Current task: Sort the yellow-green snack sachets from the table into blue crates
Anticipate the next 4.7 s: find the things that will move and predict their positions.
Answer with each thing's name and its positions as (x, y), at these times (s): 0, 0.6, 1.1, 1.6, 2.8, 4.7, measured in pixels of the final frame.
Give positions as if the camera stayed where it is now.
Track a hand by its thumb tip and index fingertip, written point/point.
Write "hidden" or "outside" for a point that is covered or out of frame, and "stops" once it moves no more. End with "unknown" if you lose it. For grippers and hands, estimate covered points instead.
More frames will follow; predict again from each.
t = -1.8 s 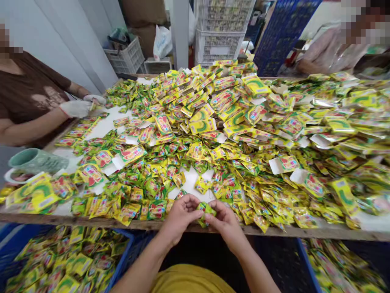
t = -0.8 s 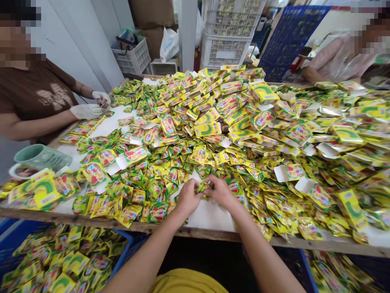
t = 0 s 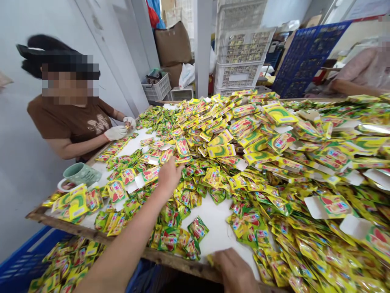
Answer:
yellow-green watermelon carton: (166, 157) (204, 215) (233, 267) (228, 260) (231, 267) hidden
bunch of yellow-green sachets: (213, 260) (250, 231) (236, 246) (228, 250) hidden hidden
left hand: (184, 168)/(181, 164) (197, 212)/(194, 216) (229, 258)/(234, 264) (242, 269)/(240, 256) (235, 269)/(241, 251) outside
right hand: (226, 261)/(213, 261) (245, 235)/(245, 228) (248, 250)/(235, 245) (235, 251)/(231, 253) (235, 263)/(237, 256) (210, 224)/(203, 226)

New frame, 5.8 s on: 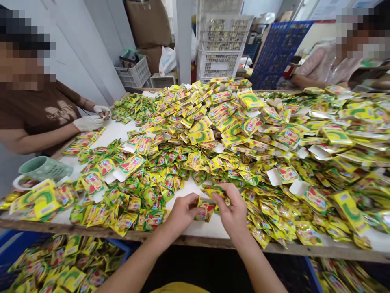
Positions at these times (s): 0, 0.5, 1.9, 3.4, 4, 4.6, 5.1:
yellow-green watermelon carton: (204, 211) (203, 224) (203, 224) (205, 224) (207, 225) (143, 257) hidden
bunch of yellow-green sachets: (214, 192) (206, 212) hidden hidden hidden hidden hidden
bunch of yellow-green sachets: hidden hidden hidden hidden hidden (231, 187) (209, 196)
left hand: (205, 211)/(204, 210) (206, 220)/(204, 216) (208, 228)/(210, 221) (205, 212)/(207, 206) (206, 225)/(213, 218) (146, 240)/(151, 233) (82, 214)/(83, 211)
right hand: (219, 194)/(218, 189) (215, 212)/(206, 209) (205, 226)/(205, 229) (211, 215)/(210, 209) (220, 222)/(214, 219) (223, 183)/(229, 185) (208, 200)/(210, 188)

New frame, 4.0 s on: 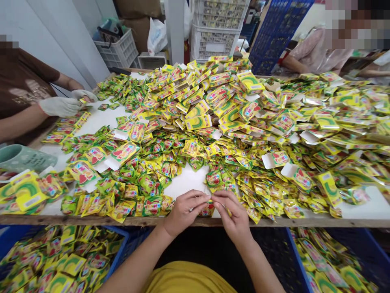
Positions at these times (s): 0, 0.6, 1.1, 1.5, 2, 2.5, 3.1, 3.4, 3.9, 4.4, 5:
yellow-green watermelon carton: (207, 207) (145, 240) hidden hidden hidden hidden hidden hidden hidden hidden hidden
yellow-green watermelon carton: (199, 122) (199, 122) (199, 122) (201, 121) (171, 149) (197, 190) (197, 199) (195, 206) (198, 202) (196, 202) (197, 206)
bunch of yellow-green sachets: hidden (229, 170) (206, 181) (198, 200) (202, 202) (212, 188) hidden hidden hidden hidden hidden
left hand: (205, 207)/(213, 200) (146, 224)/(151, 217) (74, 204)/(74, 200) (197, 126)/(204, 113) (175, 157)/(182, 147) (196, 191)/(196, 188) (205, 202)/(204, 192) (193, 196)/(201, 190) (198, 195)/(198, 188) (196, 193)/(200, 190) (196, 203)/(200, 199)
right hand: (219, 203)/(213, 200) (221, 167)/(226, 170) (205, 184)/(207, 173) (201, 203)/(197, 190) (200, 204)/(203, 202) (209, 183)/(210, 181) (202, 198)/(197, 202) (206, 197)/(205, 196) (203, 193)/(199, 191) (199, 193)/(200, 192) (203, 202)/(201, 202)

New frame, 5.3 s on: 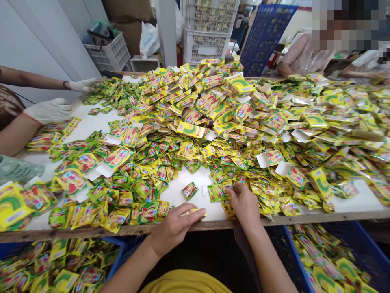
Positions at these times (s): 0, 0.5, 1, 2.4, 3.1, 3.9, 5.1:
yellow-green watermelon carton: (194, 214) (162, 235) hidden hidden hidden hidden hidden
yellow-green watermelon carton: (190, 129) (190, 129) (190, 129) (196, 211) (197, 213) (193, 210) hidden
bunch of yellow-green sachets: (229, 194) (214, 192) (207, 193) (196, 200) hidden hidden hidden
left hand: (193, 220)/(205, 211) (158, 230)/(164, 220) (90, 186)/(95, 180) (199, 207)/(196, 207) (195, 214)/(196, 201) (193, 208)/(195, 201) unknown
right hand: (229, 188)/(233, 183) (217, 189)/(220, 191) (211, 190)/(213, 189) (202, 198)/(199, 202) (203, 209)/(199, 206) (201, 202)/(196, 199) (216, 180)/(212, 181)

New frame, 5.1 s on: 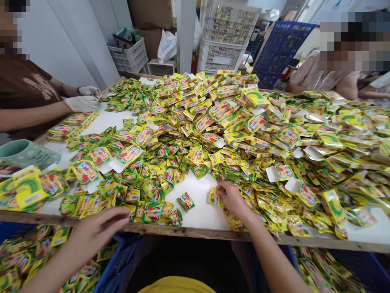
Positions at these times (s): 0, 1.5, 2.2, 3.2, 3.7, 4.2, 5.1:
yellow-green watermelon carton: hidden (208, 192) (204, 219) (203, 217) (192, 218) hidden hidden
bunch of yellow-green sachets: (214, 197) (223, 189) (206, 207) hidden hidden hidden hidden
bunch of yellow-green sachets: hidden hidden hidden hidden (231, 219) (204, 203) (209, 207)
right hand: (222, 189)/(217, 188) (222, 188)/(220, 188) (207, 206)/(206, 207) (208, 206)/(206, 202) (235, 217)/(231, 207) (204, 206)/(201, 196) (211, 211)/(209, 207)

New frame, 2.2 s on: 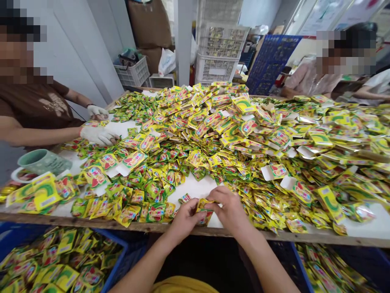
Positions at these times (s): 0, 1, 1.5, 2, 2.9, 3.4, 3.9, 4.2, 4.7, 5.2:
yellow-green watermelon carton: (204, 215) (202, 213) (192, 213) hidden hidden hidden hidden hidden hidden hidden
yellow-green watermelon carton: hidden hidden hidden hidden (195, 131) (199, 211) (197, 214) (195, 216) (197, 210) (197, 210)
bunch of yellow-green sachets: hidden hidden (229, 216) (204, 202) (209, 205) (207, 195) (197, 211) hidden hidden hidden
left hand: (208, 212)/(207, 207) (202, 202)/(205, 198) (189, 210)/(194, 203) (86, 245)/(90, 244) (191, 132)/(196, 133) (199, 200)/(202, 201) unknown
right hand: (206, 203)/(205, 203) (206, 203)/(205, 200) (233, 213)/(229, 204) (203, 205)/(201, 195) (210, 209)/(208, 205) (207, 199)/(205, 197) (205, 210)/(203, 214) (204, 211)/(205, 207) (202, 198)/(198, 196) (202, 197)/(203, 197)

